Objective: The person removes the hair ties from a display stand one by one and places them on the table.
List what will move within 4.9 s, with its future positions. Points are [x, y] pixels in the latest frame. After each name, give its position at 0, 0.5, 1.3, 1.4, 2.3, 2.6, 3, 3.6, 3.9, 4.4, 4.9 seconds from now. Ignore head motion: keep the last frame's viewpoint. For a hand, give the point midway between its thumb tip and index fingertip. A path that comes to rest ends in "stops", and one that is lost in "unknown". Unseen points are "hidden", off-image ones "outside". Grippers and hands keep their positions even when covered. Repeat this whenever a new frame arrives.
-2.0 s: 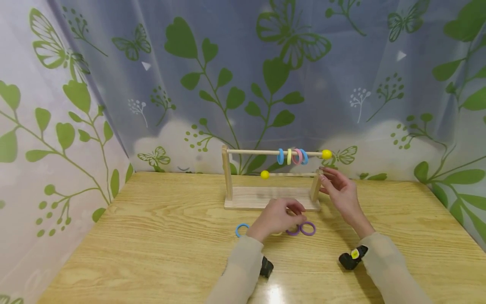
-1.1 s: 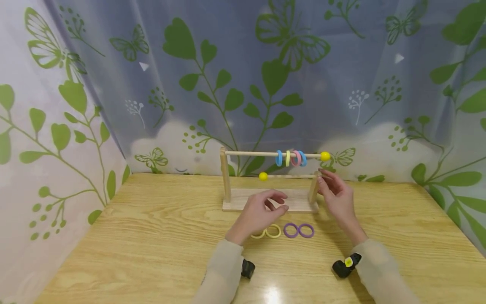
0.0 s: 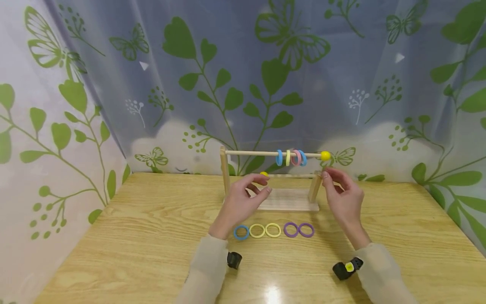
blue hair tie: [303, 158] [303, 158] [303, 158] [303, 158] [303, 157] [303, 157] [304, 156] [304, 156] [306, 157] [308, 156] [316, 154]
left hand: [269, 183] [254, 171] [226, 151] stops
right hand: [320, 170] [320, 167] [309, 165] [307, 165] [299, 162] [299, 161] [302, 160] [303, 160] [305, 160] [309, 159] [317, 158]

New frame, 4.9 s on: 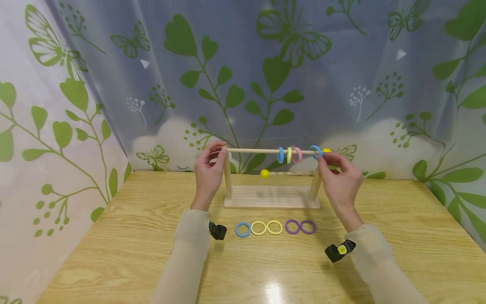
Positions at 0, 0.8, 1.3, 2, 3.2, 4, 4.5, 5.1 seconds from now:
blue hair tie: [317, 152] [328, 153] [333, 156] [336, 165] [324, 184] [306, 196] [294, 203] [278, 215]
right hand: [318, 156] [329, 157] [333, 159] [338, 166] [326, 183] [309, 193] [297, 200] [282, 211]

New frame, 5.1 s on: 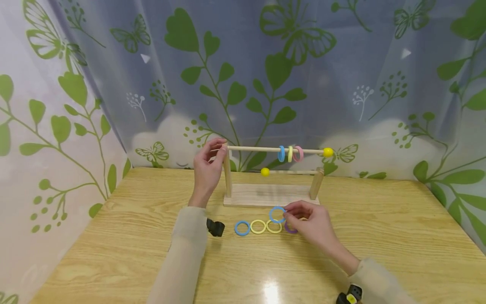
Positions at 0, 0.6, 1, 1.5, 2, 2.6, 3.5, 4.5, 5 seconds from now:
blue hair tie: [279, 215] [264, 228] [259, 239] stops
right hand: [283, 210] [269, 222] [264, 230] [260, 232] [259, 233] [265, 228] [285, 196] [298, 169] [298, 165]

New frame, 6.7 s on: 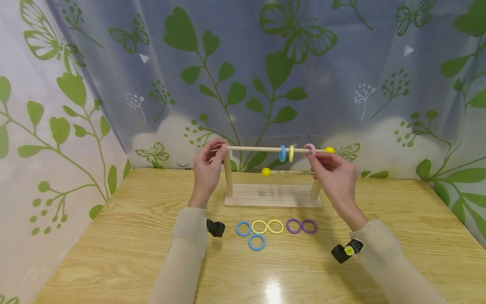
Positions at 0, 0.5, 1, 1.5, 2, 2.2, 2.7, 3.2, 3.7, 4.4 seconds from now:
pink hair tie: [310, 151] [318, 150] [324, 151] [329, 151] [337, 153] [339, 154] [340, 158] [337, 166] [331, 174] [320, 185]
right hand: [306, 156] [315, 157] [322, 157] [327, 156] [332, 157] [335, 158] [338, 161] [335, 167] [331, 173] [320, 182]

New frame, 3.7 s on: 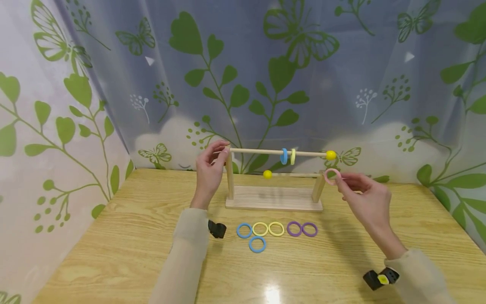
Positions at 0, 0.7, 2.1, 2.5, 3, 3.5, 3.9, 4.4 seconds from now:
pink hair tie: [333, 177] [321, 187] [300, 214] [295, 220] [288, 229] [282, 239] [279, 242] [275, 244]
right hand: [332, 176] [321, 184] [302, 210] [297, 216] [288, 223] [284, 229] [282, 233] [276, 234]

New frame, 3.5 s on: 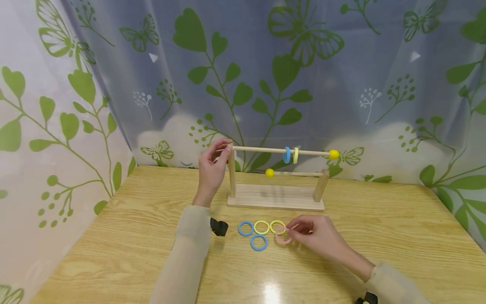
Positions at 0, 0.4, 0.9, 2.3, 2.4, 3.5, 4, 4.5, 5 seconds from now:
right hand: [286, 228] [284, 232] [278, 233] [281, 229] [281, 226] [293, 197] [298, 185] [300, 175] [300, 168]

